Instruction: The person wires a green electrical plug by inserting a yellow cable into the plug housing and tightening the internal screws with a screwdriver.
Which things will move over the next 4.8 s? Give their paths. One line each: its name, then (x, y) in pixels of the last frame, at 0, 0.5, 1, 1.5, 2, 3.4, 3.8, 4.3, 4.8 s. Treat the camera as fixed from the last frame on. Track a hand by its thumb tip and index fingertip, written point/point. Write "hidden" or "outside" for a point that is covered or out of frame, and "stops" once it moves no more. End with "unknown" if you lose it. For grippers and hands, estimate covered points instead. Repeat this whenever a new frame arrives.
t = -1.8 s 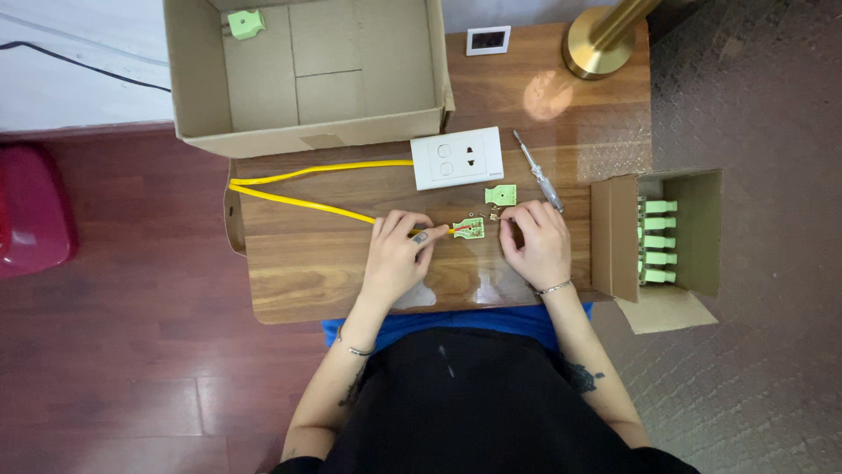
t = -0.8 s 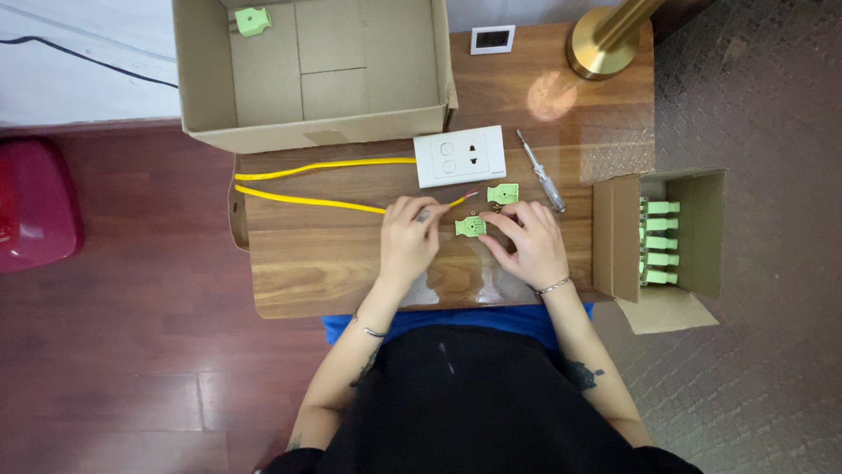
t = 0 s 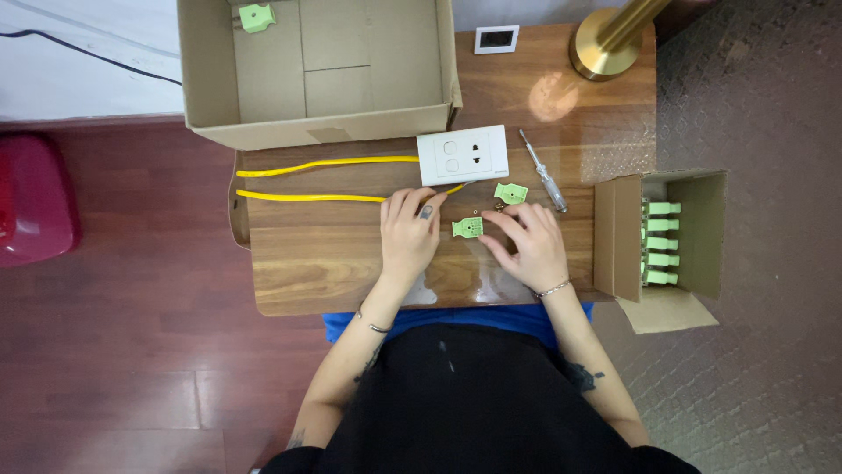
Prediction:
brass plug pin: hidden (504, 213) (489, 229) stops
brass plug pin: (500, 205) (500, 205) (500, 205) (500, 205) (499, 206) (489, 222) stops
left hand: (432, 206)/(444, 198) (469, 236)/(464, 212) (469, 240)/(469, 220) (469, 239)/(470, 219) (469, 240)/(471, 220) (469, 239)/(472, 219) (470, 239)/(473, 219) (470, 239)/(474, 219) (468, 239)/(472, 208)
right hand: (484, 236)/(485, 216) (511, 218)/(513, 217) (494, 229)/(494, 230) (490, 232)/(492, 231) (507, 217)/(502, 212) (507, 213)/(505, 204) (508, 211)/(508, 198) (511, 210)/(512, 188) (507, 216)/(515, 193)

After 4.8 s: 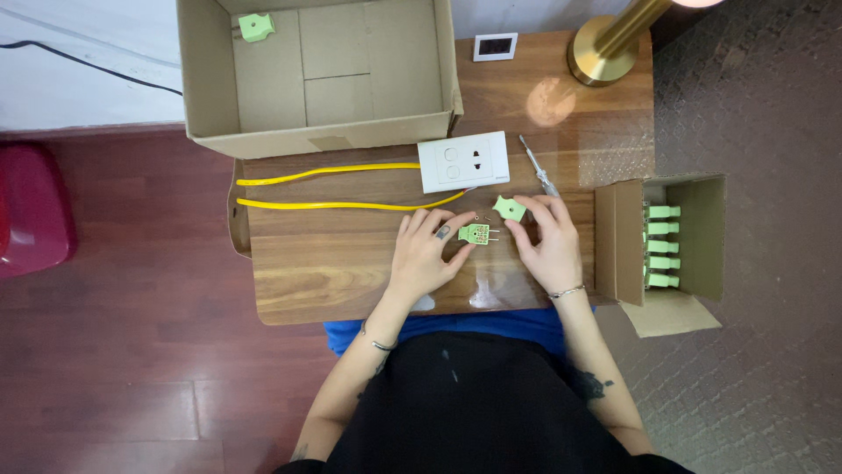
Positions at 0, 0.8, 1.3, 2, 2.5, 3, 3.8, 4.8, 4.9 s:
green plug cover: (509, 208) (475, 233) (477, 232) hidden hidden hidden hidden hidden hidden
left hand: (470, 245)/(474, 215) (465, 248)/(471, 218) (466, 242)/(470, 234) (461, 227)/(466, 229) (447, 228)/(452, 222) (448, 227)/(449, 225) (472, 239)/(473, 235) (461, 243)/(473, 237) (462, 245)/(471, 236)
right hand: (509, 221)/(516, 199) (480, 243)/(479, 225) (485, 242)/(485, 235) (484, 244)/(486, 240) (484, 242)/(484, 235) (482, 241)/(483, 236) (483, 241)/(482, 228) (481, 248)/(484, 225) (483, 245)/(486, 221)

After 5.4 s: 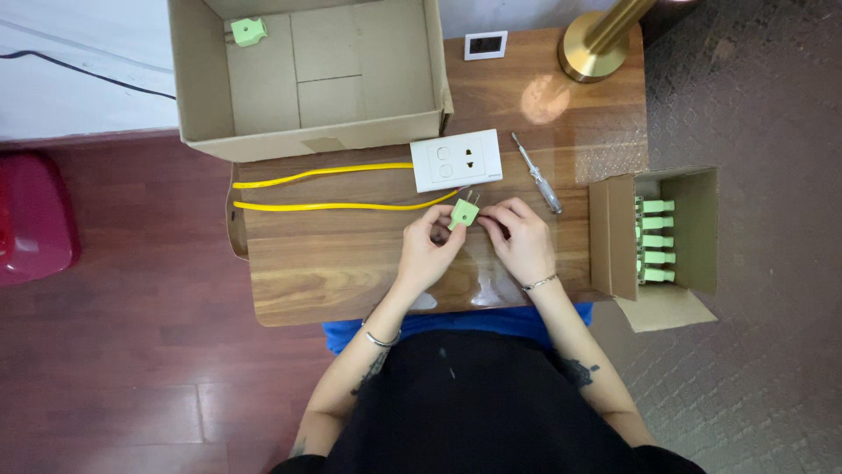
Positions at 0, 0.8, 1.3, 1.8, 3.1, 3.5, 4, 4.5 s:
clear-handled screwdriver: (537, 175) (537, 175) (537, 175) (541, 192) (501, 240) (501, 240) (500, 234) (498, 233)
right hand: (482, 218)/(480, 215) (470, 224)/(470, 220) (518, 196)/(521, 186) (548, 204)/(556, 199) (510, 251)/(512, 241) (508, 250)/(511, 241) (510, 244)/(516, 229) (508, 239)/(511, 222)

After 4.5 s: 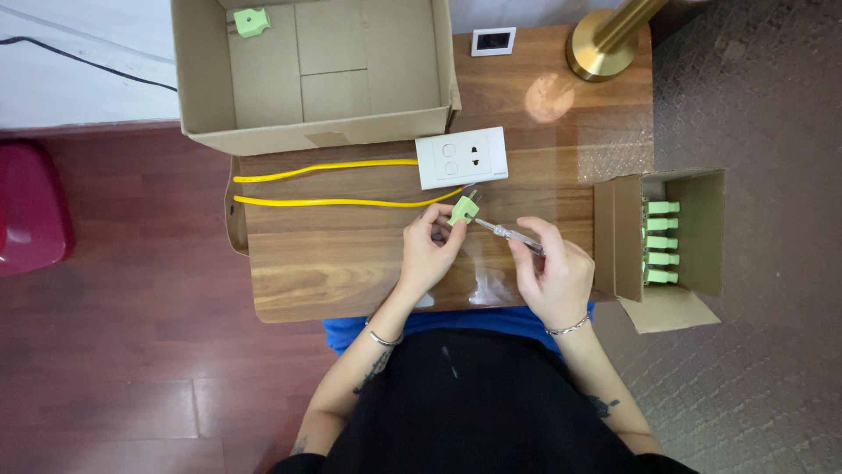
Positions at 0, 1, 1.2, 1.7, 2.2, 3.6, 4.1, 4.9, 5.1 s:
green plug housing: (463, 211) (462, 211) (461, 209) (461, 211) (461, 212) (461, 214) (460, 214) (465, 217) (498, 222)
clear-handled screwdriver: (507, 233) (506, 231) (505, 231) (506, 231) (504, 233) (503, 238) (499, 237) (557, 205) (544, 188)
left hand: (461, 223)/(459, 214) (459, 222)/(457, 213) (459, 222)/(456, 214) (459, 222)/(455, 214) (458, 223)/(456, 214) (458, 225)/(458, 214) (456, 226)/(457, 217) (461, 228)/(461, 213) (499, 232)/(496, 216)
right hand: (515, 240)/(519, 222) (514, 237)/(516, 223) (513, 242)/(515, 228) (514, 241)/(519, 229) (512, 238)/(524, 240) (508, 249)/(513, 243) (500, 240)/(519, 248) (558, 214)/(572, 216) (543, 201)/(556, 203)

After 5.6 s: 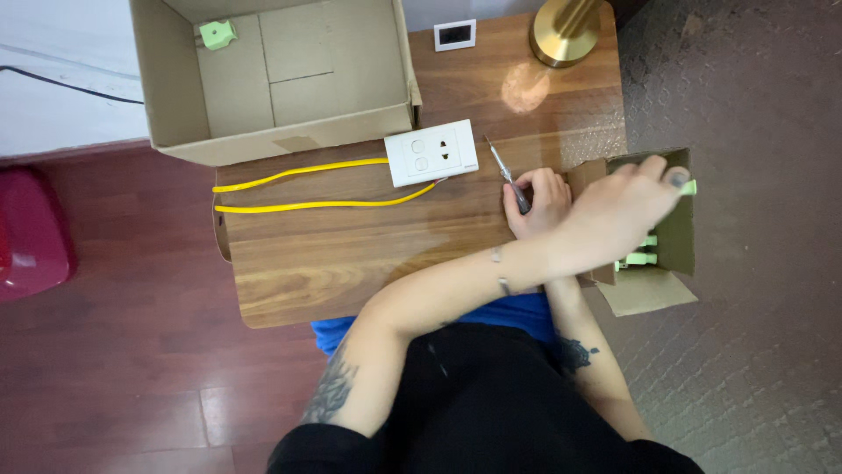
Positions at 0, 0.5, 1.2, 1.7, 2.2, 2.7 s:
green plug housing: (687, 188) (662, 182) (632, 174) stops
green two-pin plug: (217, 34) (217, 34) (217, 34) (230, 32) (279, 5) (417, 189)
left hand: (658, 196)/(663, 188) (646, 184)/(652, 189) (567, 119)/(606, 108) (215, 56)/(209, 33) (284, 20)/outside (424, 207)/(420, 189)

